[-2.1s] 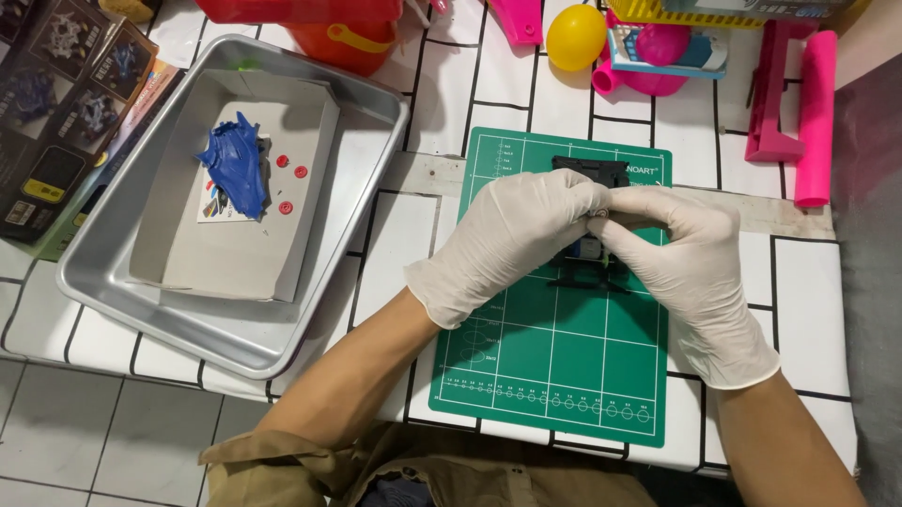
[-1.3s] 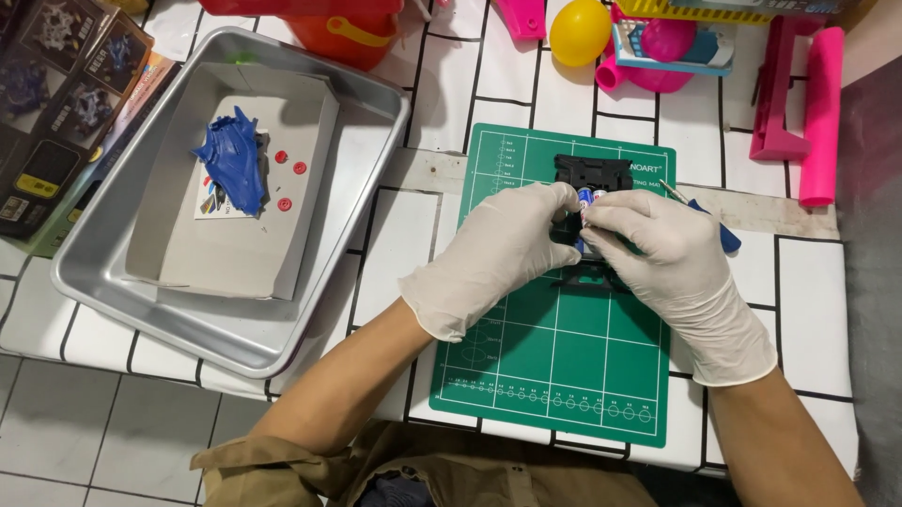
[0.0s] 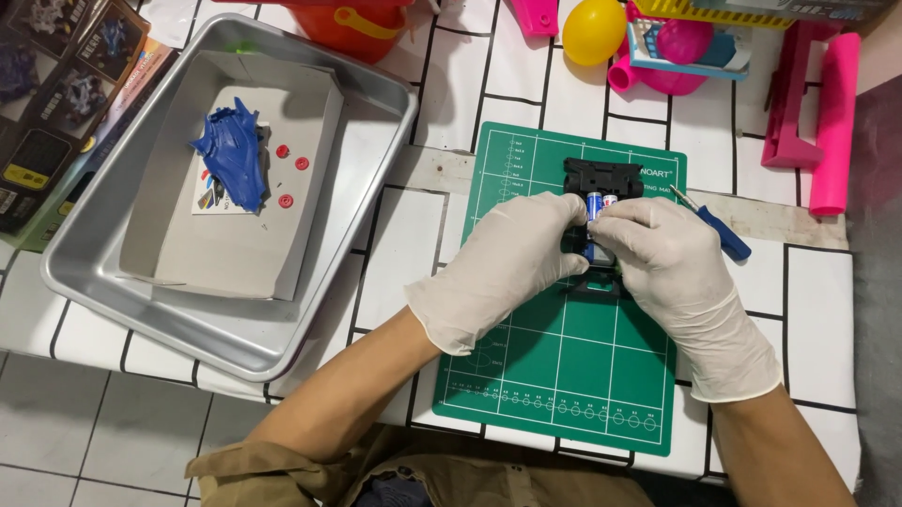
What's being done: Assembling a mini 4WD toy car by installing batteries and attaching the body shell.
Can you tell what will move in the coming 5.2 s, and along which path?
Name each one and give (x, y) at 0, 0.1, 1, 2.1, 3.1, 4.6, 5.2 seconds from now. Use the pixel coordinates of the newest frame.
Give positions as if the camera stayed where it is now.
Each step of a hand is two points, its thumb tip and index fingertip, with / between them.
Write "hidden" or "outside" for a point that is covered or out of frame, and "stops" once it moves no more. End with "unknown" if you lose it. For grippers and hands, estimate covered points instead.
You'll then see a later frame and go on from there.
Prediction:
black toy car chassis: (599, 230) (599, 231) (606, 234) (619, 233) (619, 241) stops
pair of blue AA batteries: (599, 218) (599, 218) (605, 219) (620, 223) (621, 231) stops
left hand: (579, 269)/(582, 228) (580, 270)/(581, 228) (602, 242)/(582, 203) (639, 250)/(631, 233) (640, 257)/(633, 245) stops
right hand: (603, 229)/(594, 229) (602, 230)/(592, 230) (638, 241)/(632, 220) (683, 190)/(672, 155) (676, 198)/(656, 168) stops

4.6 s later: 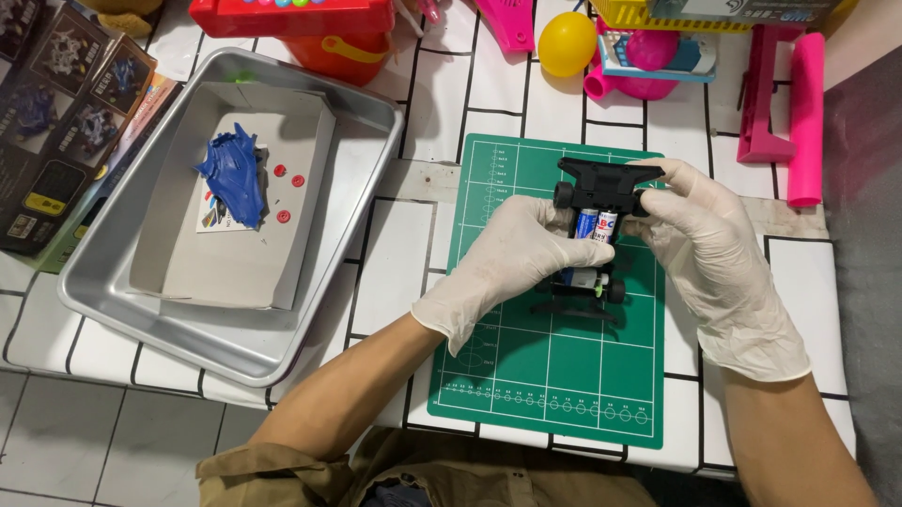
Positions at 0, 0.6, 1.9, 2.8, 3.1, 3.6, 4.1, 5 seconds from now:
black toy car chassis: (595, 239) (595, 239) (604, 243) (589, 231) (584, 234) (581, 246) (579, 253) (579, 257)
pair of blue AA batteries: (595, 230) (595, 230) (606, 233) (591, 222) (587, 227) (580, 235) (579, 238) (579, 243)
left hand: (615, 253)/(608, 244) (615, 253)/(608, 245) (624, 259)/(619, 249) (597, 231)/(604, 223) (583, 238)/(534, 158) (571, 258)/(576, 179) (569, 255)/(574, 206) (572, 255)/(594, 190)
right hand: (646, 193)/(623, 169) (645, 194)/(621, 168) (649, 198)/(626, 168) (625, 195)/(625, 161) (619, 198)/(622, 161) (602, 205)/(613, 177) (599, 243)/(593, 205) (589, 266)/(589, 218)

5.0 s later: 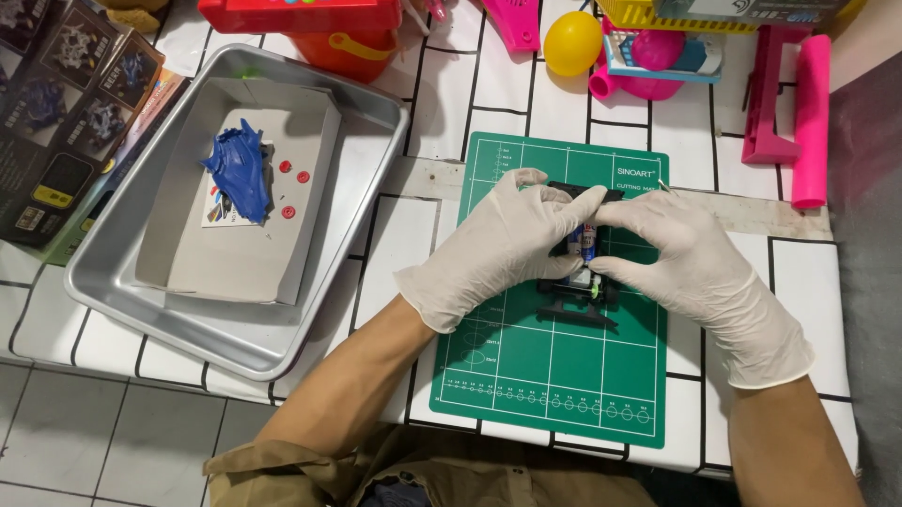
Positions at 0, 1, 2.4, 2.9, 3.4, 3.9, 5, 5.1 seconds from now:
pair of blue AA batteries: (582, 241) (597, 230) (577, 205) (572, 197) (560, 187) (510, 187) (374, 165) (371, 166)
left hand: (575, 253)/(599, 188) (594, 219)/(600, 180) (592, 218)/(593, 183) (591, 211)/(588, 176) (577, 191)/(575, 157) (522, 179)/(528, 153) (334, 183)/(349, 184) (321, 182)/(350, 181)
right hand: (592, 264)/(592, 216) (611, 222)/(598, 206) (567, 274)/(563, 266) (576, 251)/(566, 249) (616, 230)/(599, 211) (623, 222)/(608, 203) stops

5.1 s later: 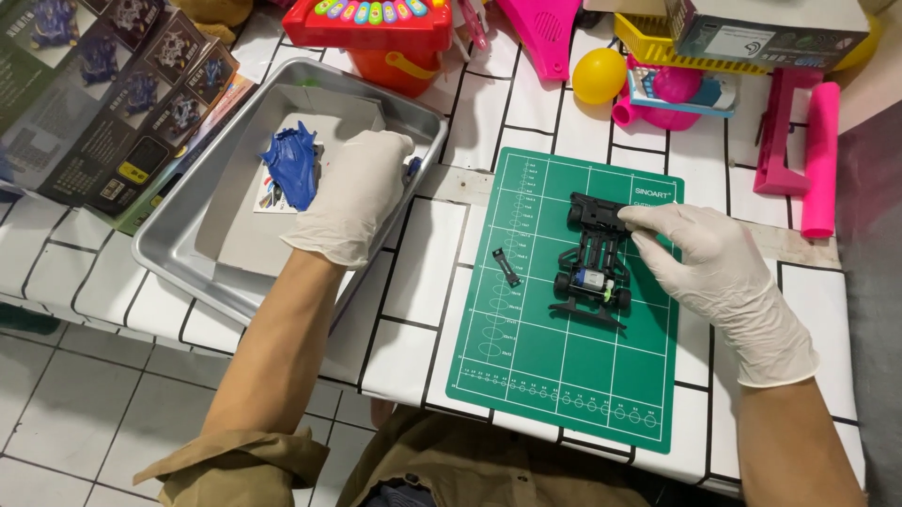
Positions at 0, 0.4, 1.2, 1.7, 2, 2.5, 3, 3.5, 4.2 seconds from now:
blue car body shell: (292, 165) (295, 165) (287, 127) (274, 116) (262, 153) (314, 169) (517, 210) (587, 222) (586, 234)
left hand: (366, 178)/(391, 179) (286, 152)/(288, 145) (276, 146)/(281, 139) (228, 106)/(241, 90) (203, 98)/(203, 76) (280, 102)/(286, 92) (509, 153)/(516, 107) (576, 163)/(592, 157) (580, 172)/(594, 164)
right hand: (638, 234)/(625, 215) (639, 231)/(624, 211) (642, 230)/(629, 211) (639, 233)/(625, 213) (637, 234)/(623, 214) (638, 232)/(626, 212) (622, 260)/(627, 214) (611, 284)/(618, 193) (608, 318)/(601, 203)

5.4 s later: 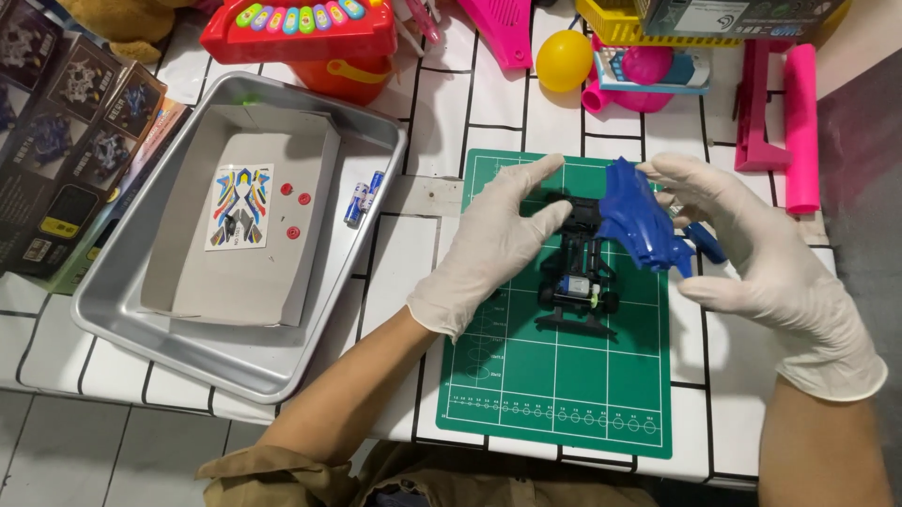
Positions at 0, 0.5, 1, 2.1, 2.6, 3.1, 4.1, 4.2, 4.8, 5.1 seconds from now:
blue car body shell: (641, 218) (597, 262) (584, 269) (579, 264) (579, 264) (587, 274) stops
small black body clip: hidden hidden hidden hidden hidden hidden (227, 208) (278, 192) (604, 252) (601, 257)
left hand: (566, 208)/(558, 157) (563, 241)/(564, 177) (551, 229)/(563, 191) (554, 225)/(564, 193) (532, 216)/(536, 193) (438, 173)/(436, 178) (233, 226)/(234, 202) (285, 209)/(290, 176) (595, 270)/(632, 178) (600, 270)/(628, 182)
right hand: (669, 281)/(659, 162) (628, 317)/(599, 222) (616, 341)/(587, 244) (604, 333)/(586, 239) (604, 333)/(587, 237) (619, 268)/(619, 206) (640, 236)/(635, 206) (642, 235)/(639, 206) (621, 262)/(619, 246) (610, 263)/(607, 245)

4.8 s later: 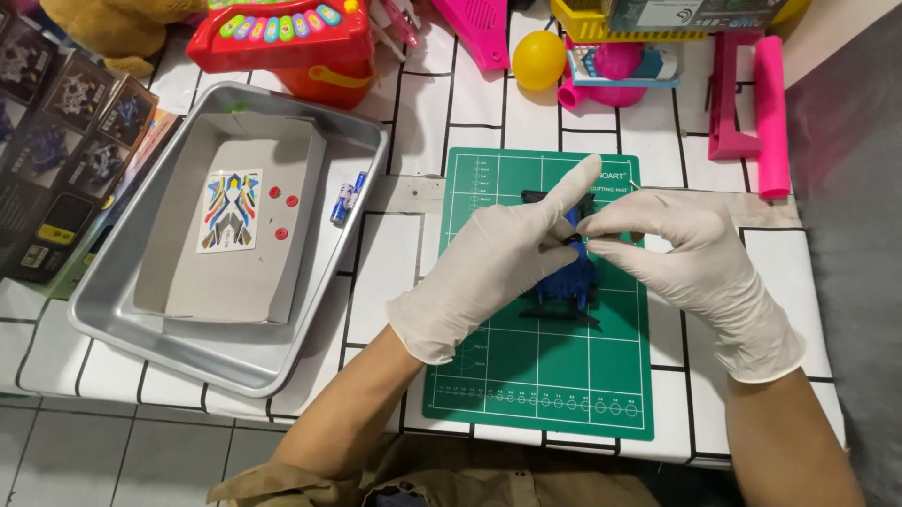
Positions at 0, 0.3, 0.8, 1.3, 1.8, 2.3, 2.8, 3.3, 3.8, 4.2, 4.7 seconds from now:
blue car body shell: (567, 263) (567, 263) (552, 249) stops
left hand: (568, 256)/(596, 165) (574, 257)/(595, 170) (550, 235)/(559, 172) (572, 257)/(557, 178) (569, 256)/(554, 179) (570, 257)/(550, 180) (571, 257)/(547, 182) stops
right hand: (590, 246)/(586, 231) (579, 248)/(575, 230) (573, 280)/(563, 272) (562, 303)/(556, 301) (566, 297)/(558, 298) (572, 286)/(580, 305) (568, 286)/(581, 301) (569, 289)/(580, 303) stops

